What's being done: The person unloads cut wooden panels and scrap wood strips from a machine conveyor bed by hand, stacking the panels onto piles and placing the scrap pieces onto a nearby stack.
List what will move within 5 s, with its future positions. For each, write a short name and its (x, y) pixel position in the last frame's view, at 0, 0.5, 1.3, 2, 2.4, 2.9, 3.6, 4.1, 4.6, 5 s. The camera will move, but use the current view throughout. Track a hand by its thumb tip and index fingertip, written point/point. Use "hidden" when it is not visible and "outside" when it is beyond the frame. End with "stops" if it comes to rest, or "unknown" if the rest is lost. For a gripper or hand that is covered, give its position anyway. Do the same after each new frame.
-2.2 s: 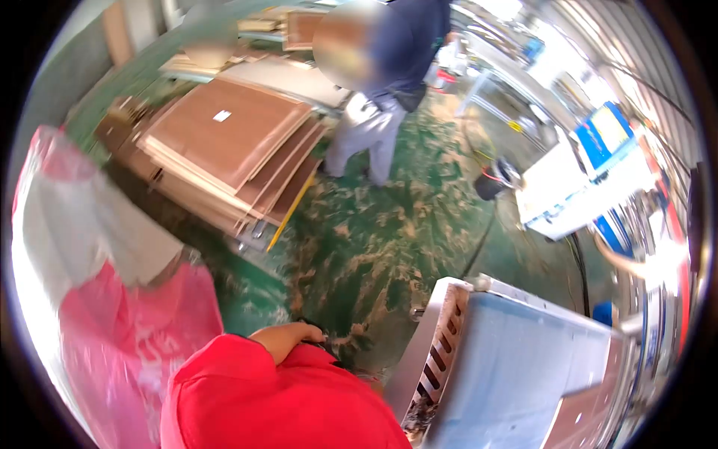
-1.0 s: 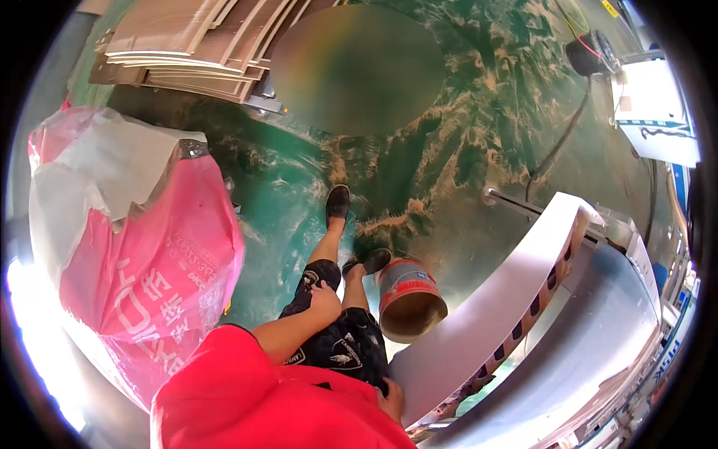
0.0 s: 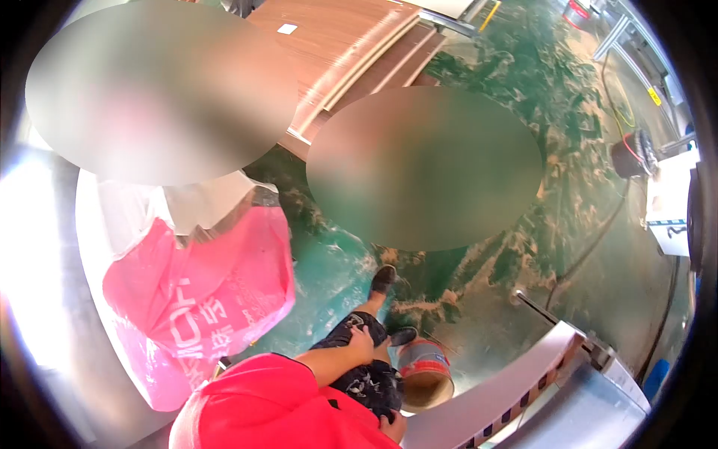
left hand: (364, 351)/(364, 328) (376, 332)/(371, 314) (366, 336)/(366, 321) (361, 327)/(357, 317) (386, 366)/(388, 358) (398, 385)/(401, 378) outside outside unknown
right hand: (380, 416)/(391, 410) (385, 377)/(408, 373) (390, 364)/(410, 363) (367, 436)/(373, 431) outside outside outside outside outside outside

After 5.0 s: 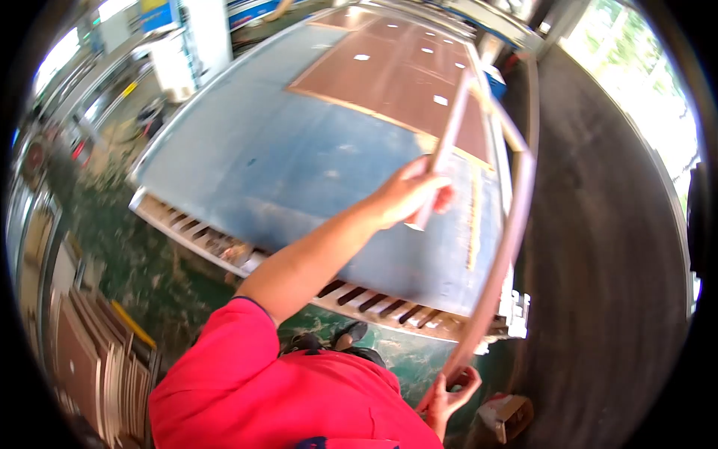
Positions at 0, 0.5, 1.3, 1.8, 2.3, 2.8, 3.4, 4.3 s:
branched wooden scrap strip: (521, 196) (293, 115) (106, 252) (83, 215) (67, 190) (70, 163) (52, 151) (43, 133)
left hand: (441, 177)/(449, 168) (128, 259)/(131, 227) (60, 271)/(63, 270) (54, 215)/(56, 218) (47, 191)/(49, 194) (44, 181)/(46, 184) (57, 210)/(58, 213) (46, 182)/(47, 184)
right hand: (440, 376)/(468, 368) (361, 332)/(380, 290) (143, 282)/(141, 263) (97, 224)/(108, 214) (79, 186)/(83, 182) (68, 165)/(73, 162) (55, 151)/(58, 150) (46, 136)/(49, 135)

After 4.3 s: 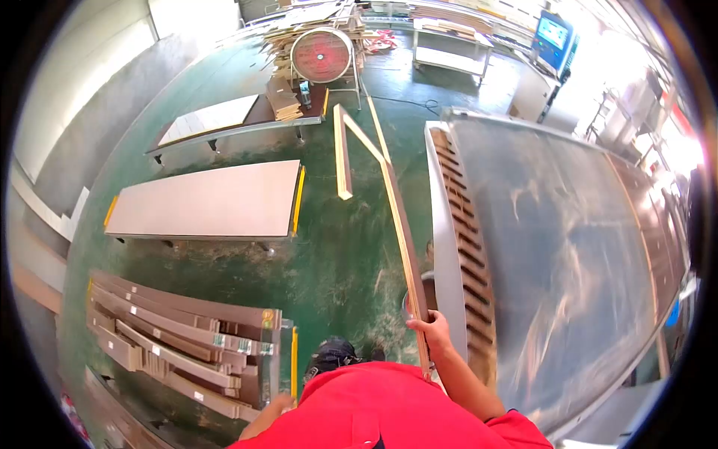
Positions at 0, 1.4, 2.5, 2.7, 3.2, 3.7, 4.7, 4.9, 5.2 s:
branched wooden scrap strip: (396, 202) (380, 19) (375, 2) outside outside outside hidden hidden hidden
left hand: (295, 400)/(293, 402) (335, 130)/(333, 133) (364, 74)/(364, 77) (362, 52)/(362, 54) (381, 51)/(382, 51) (390, 50)/(392, 50) (403, 51)/(401, 54) (409, 55)/(407, 57) (414, 57)/(413, 59)
right hand: (408, 323)/(420, 313) (389, 50)/(397, 53) (386, 21)/(389, 22) (381, 16)/(383, 17) (360, 1)/(361, 3) (359, 7)/(358, 6) outside outside (360, 2)/(357, 0)

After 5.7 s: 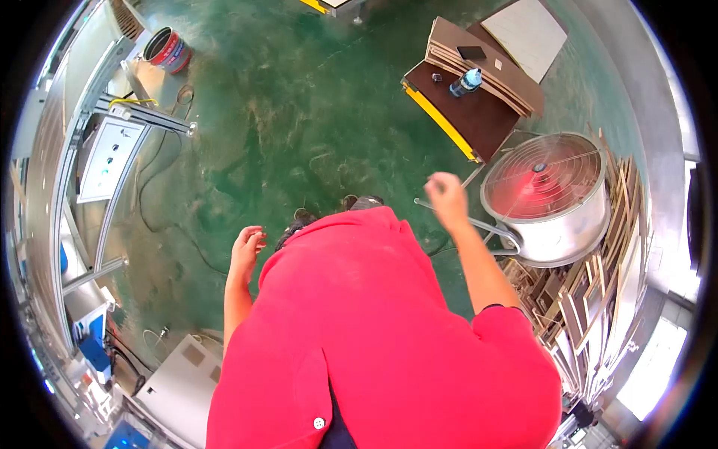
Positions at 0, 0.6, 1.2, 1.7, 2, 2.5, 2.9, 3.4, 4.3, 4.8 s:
left hand: (259, 234)/(262, 228) (241, 184)/(246, 179) (233, 185)/(238, 180) (215, 196)/(220, 190) (200, 204)/(204, 198) (178, 152)/(183, 149) (165, 157)/(170, 158) (162, 122)/(165, 124) (174, 71)/(177, 75) (187, 34)/(190, 36)
right hand: (430, 183)/(428, 174) (571, 86)/(536, 21) (567, 45)/outside outside outside outside unknown

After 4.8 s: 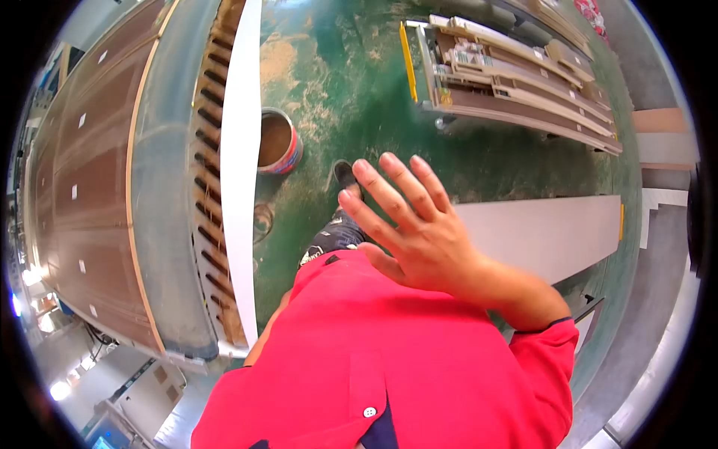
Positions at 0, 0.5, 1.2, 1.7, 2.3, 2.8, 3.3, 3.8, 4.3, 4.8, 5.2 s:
left hand: (300, 297)/(301, 301) (304, 93)/(305, 97) (303, 34)/(305, 41) outside outside outside outside outside unknown
right hand: (373, 248)/(347, 197) (440, 128)/(448, 120) outside outside outside outside outside unknown

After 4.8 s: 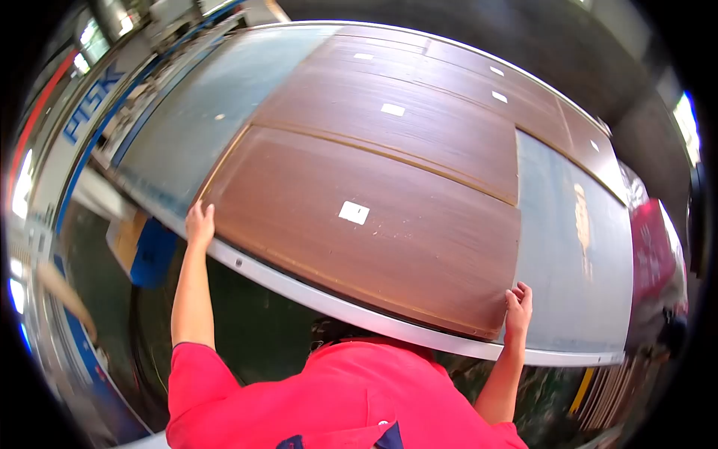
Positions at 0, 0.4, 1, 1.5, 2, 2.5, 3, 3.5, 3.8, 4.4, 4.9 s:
brown wooden panel with white label: (355, 219) (356, 220) (381, 265) (369, 261) (369, 261) (369, 261) (369, 261) (369, 261) (366, 288) (358, 342) (354, 320)
brown wooden panel with white label: (393, 118) (393, 118) (393, 118) (393, 118) (386, 118) (386, 118) (394, 121) (404, 207) (392, 259) (379, 263) (398, 261)
left hand: (212, 206)/(201, 200) (209, 184)/(204, 192) (223, 216)/(215, 223) (267, 125)/(252, 122) (268, 116)/(253, 113) (274, 109)/(260, 111) (261, 98)/(257, 107) (237, 174)/(238, 179) (212, 230)/(212, 235) (237, 202)/(221, 207) (232, 196)/(225, 200)
right hand: (510, 292)/(518, 283) (507, 284)/(516, 282) (526, 322)/(538, 324) (507, 193)/(522, 189) (495, 195)/(516, 181) (504, 197)/(522, 183) (523, 189)/(539, 190) (555, 312)/(561, 312) (542, 358)/(549, 355) (528, 349)/(533, 346) (520, 355)/(533, 355)

